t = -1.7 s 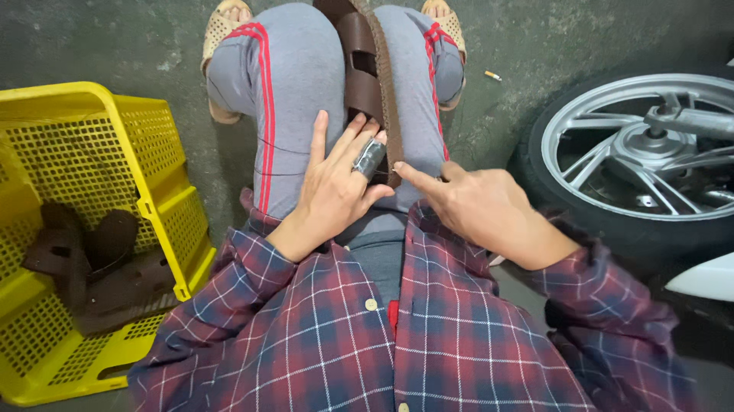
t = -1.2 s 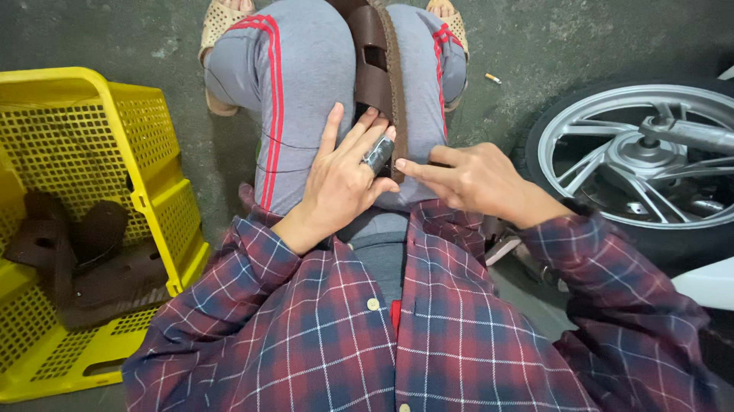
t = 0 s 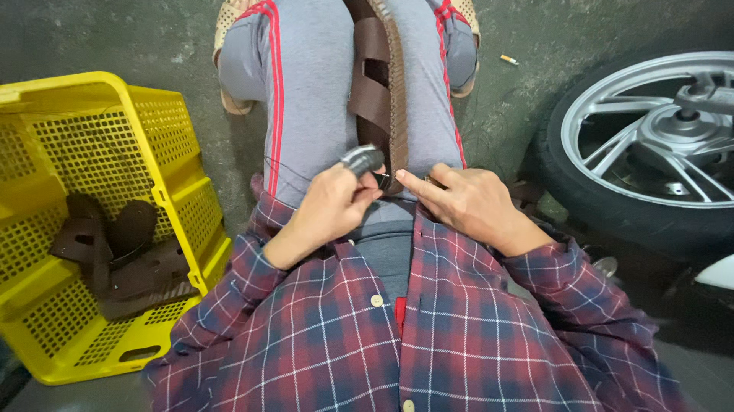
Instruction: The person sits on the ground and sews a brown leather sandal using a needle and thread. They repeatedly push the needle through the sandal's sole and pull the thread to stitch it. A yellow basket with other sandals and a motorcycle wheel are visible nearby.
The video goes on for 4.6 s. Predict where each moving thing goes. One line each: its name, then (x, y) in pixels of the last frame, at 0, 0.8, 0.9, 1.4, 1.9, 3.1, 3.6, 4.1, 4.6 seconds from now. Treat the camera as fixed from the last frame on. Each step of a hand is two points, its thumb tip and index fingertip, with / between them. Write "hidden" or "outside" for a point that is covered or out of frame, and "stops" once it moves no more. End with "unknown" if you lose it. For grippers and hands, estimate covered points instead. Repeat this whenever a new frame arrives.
wooden-handled sewing awl: (434, 182) (451, 203) (445, 196) (444, 193) (430, 215) (420, 171) (431, 175) (452, 172) hidden
dark sewing thread: (300, 175) (396, 201) (396, 197) (396, 198) (393, 209) (440, 108) (424, 111) (412, 186) (306, 161)
left hand: (377, 191)/(376, 189) (376, 192)/(367, 199) (379, 193)/(371, 193) (385, 183)/(387, 185) (392, 191)/(386, 204) (381, 188)/(354, 195) (383, 86)/(376, 129) (400, 171)/(410, 171) (152, 140)/(117, 146)
right hand: (424, 191)/(400, 178) (431, 212)/(423, 190) (418, 200)/(416, 187) (414, 199)/(412, 193) (406, 222)/(398, 210) (410, 177)/(408, 159) (403, 189)/(403, 184) (421, 191)/(417, 184) (431, 194)/(411, 162)

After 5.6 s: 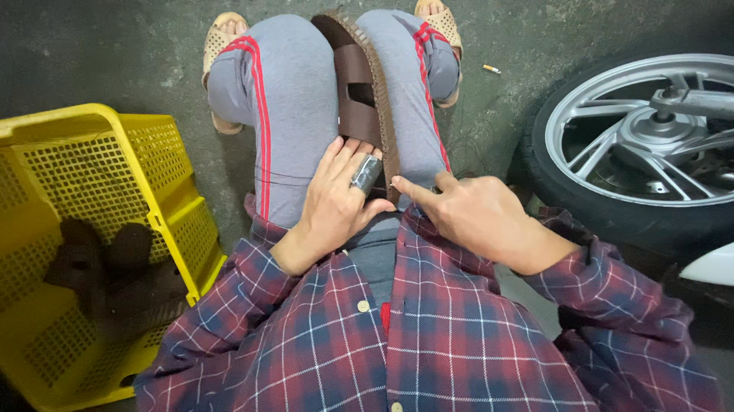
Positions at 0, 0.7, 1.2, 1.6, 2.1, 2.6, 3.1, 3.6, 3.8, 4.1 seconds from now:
brown leather sandal: (364, 103) (362, 112) (363, 115) (364, 112) (363, 114) (363, 117) (367, 123) (362, 116) (364, 107) (364, 107)
wooden-handled sewing awl: hidden (417, 194) (419, 200) (426, 207) (434, 215) (404, 218) (676, 111) (417, 191) stops
dark sewing thread: (287, 179) (288, 184) (294, 186) (409, 193) (393, 212) (283, 196) (419, 187) (411, 133) (419, 150) (415, 123)
left hand: (400, 203)/(380, 151) (363, 218)/(352, 217) (366, 208)/(364, 206) (382, 196)/(375, 196) (372, 216)/(356, 221) (366, 209)/(366, 224) (360, 206)/(363, 197) (375, 209)/(374, 198) (309, 165)/(317, 181) (324, 50)/(336, 70)
right hand: (431, 201)/(397, 186) (408, 205)/(392, 198) (415, 211)/(390, 200) (474, 216)/(435, 189) (409, 220)/(408, 215) (411, 228)/(405, 215) (705, 72)/(682, 44) (405, 198)/(405, 190) (401, 204)/(400, 203) (399, 206)/(398, 204)

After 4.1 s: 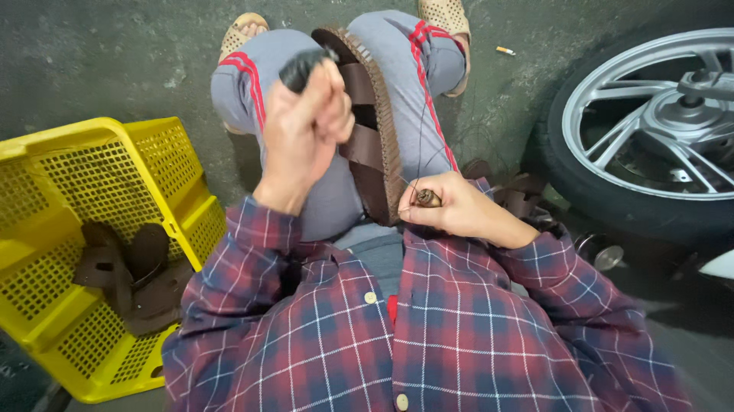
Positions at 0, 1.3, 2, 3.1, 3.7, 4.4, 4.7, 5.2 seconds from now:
brown leather sandal: (369, 124) (369, 126) (368, 116) (372, 137) (375, 137) (372, 139) (370, 136) (376, 145)
wooden-handled sewing awl: (427, 198) hidden (434, 200) (433, 225) (457, 238) (442, 245) (433, 253) (425, 233)
dark sewing thread: (421, 137) (289, 207) (289, 207) (299, 227) (408, 234) (407, 237) (399, 243) (427, 221)
left hand: (325, 76)/(337, 95) (390, 226)/(379, 180) (406, 217)/(387, 175) (379, 232)/(378, 226) (380, 233)/(371, 236) (397, 228)/(389, 242) (396, 231)/(391, 238) (372, 220)/(377, 234)
right hand: (406, 217)/(405, 215) (428, 224)/(402, 208) (427, 212)/(403, 207) (424, 237)/(398, 223) (437, 249)/(426, 227) (418, 248)/(419, 244) (413, 259)/(413, 248) (536, 174)/(523, 185)

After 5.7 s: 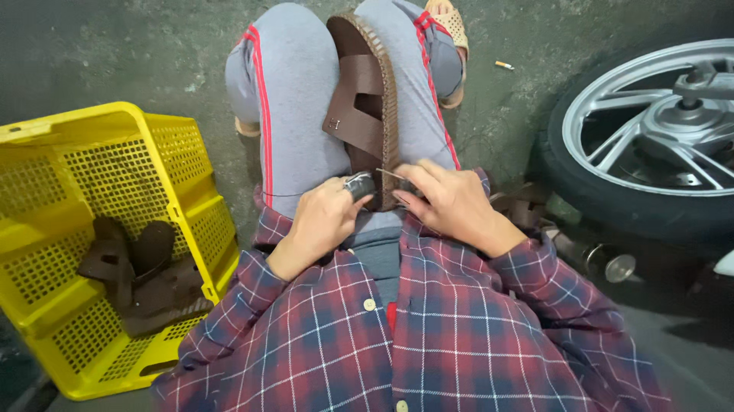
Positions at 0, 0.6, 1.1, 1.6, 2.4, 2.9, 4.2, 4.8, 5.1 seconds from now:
wooden-handled sewing awl: (407, 184) (420, 184) (444, 186) (438, 184) (429, 182) (419, 183) (435, 202) (439, 209) (421, 217)
dark sewing thread: (292, 195) (396, 159) (403, 203) (324, 186) (289, 161) (286, 176) (392, 204) (393, 210) (389, 213)
left hand: (369, 196)/(358, 198) (368, 93)/(364, 117) (382, 206)/(385, 209) (240, 172)/(205, 153) (390, 204)/(383, 162) (369, 209)/(362, 206) (379, 200)/(366, 204) (379, 184)/(380, 195) (381, 203)/(381, 210)
right hand: (401, 195)/(395, 174) (396, 201)/(395, 198) (412, 205)/(409, 200) (422, 206)/(398, 182) (423, 195)/(395, 183) (408, 196)/(395, 190) (414, 208)/(408, 200) (411, 220)/(409, 215) (405, 226)/(393, 211)

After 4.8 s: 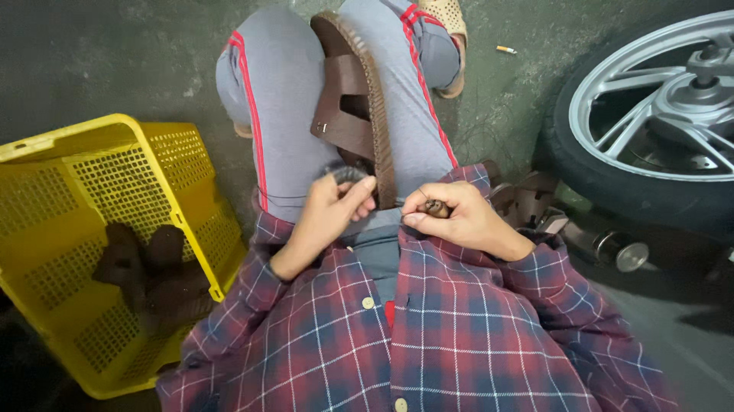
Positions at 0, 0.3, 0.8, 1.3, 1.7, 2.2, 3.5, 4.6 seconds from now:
wooden-handled sewing awl: (435, 208) (415, 218) (413, 195) (410, 175) (427, 169) (422, 168) hidden (414, 181)
dark sewing thread: (390, 209) (385, 213) (404, 182) (426, 140) (398, 171) (391, 118) (368, 183) (274, 183)
left hand: (375, 184)/(377, 195) (377, 203)/(377, 210) (352, 192)/(358, 199) (369, 197)/(349, 203) (346, 207)/(339, 203) (321, 24)/(327, 40) (378, 198)/(361, 166) (359, 213)/(345, 215)
right hand: (407, 220)/(404, 215) (399, 228)/(386, 213) (463, 163)/(448, 155) (400, 183)/(397, 168) (400, 190)/(401, 186) (395, 186)/(395, 188) (416, 192)/(387, 179) (407, 191)/(386, 182)

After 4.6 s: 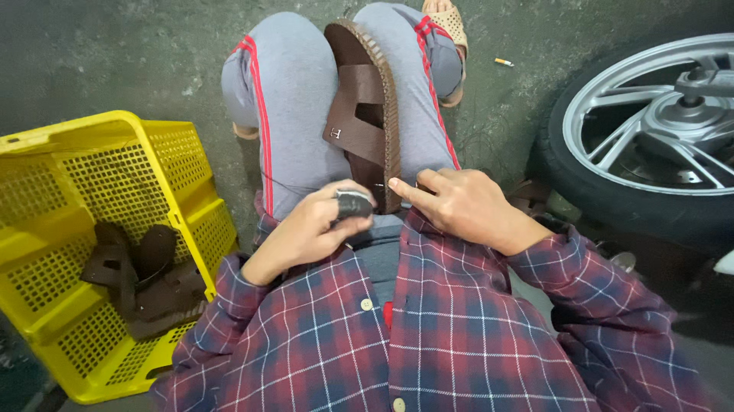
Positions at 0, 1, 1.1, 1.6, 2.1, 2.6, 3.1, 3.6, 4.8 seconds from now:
wooden-handled sewing awl: (422, 188) (454, 206) (453, 202) (410, 223) (416, 206) (423, 190) (429, 173) (424, 177) hidden
dark sewing thread: (287, 187) (401, 205) (400, 205) hidden hidden hidden (391, 179) (382, 119) (362, 181)
left hand: (370, 218)/(356, 219) (368, 200)/(363, 187) (373, 209)/(367, 195) (377, 214)/(369, 233) (369, 183)/(368, 208) (380, 190)/(357, 202) (366, 204)/(365, 210) (330, 11)/(332, 36) (320, 192)/(302, 159)
right hand: (415, 197)/(394, 188) (448, 222)/(434, 191) (430, 216)/(425, 196) (389, 237)/(395, 233) (412, 196)/(418, 202) (485, 158)/(491, 121) (408, 185)/(405, 179) (399, 188)/(403, 193) (425, 196)/(400, 175)

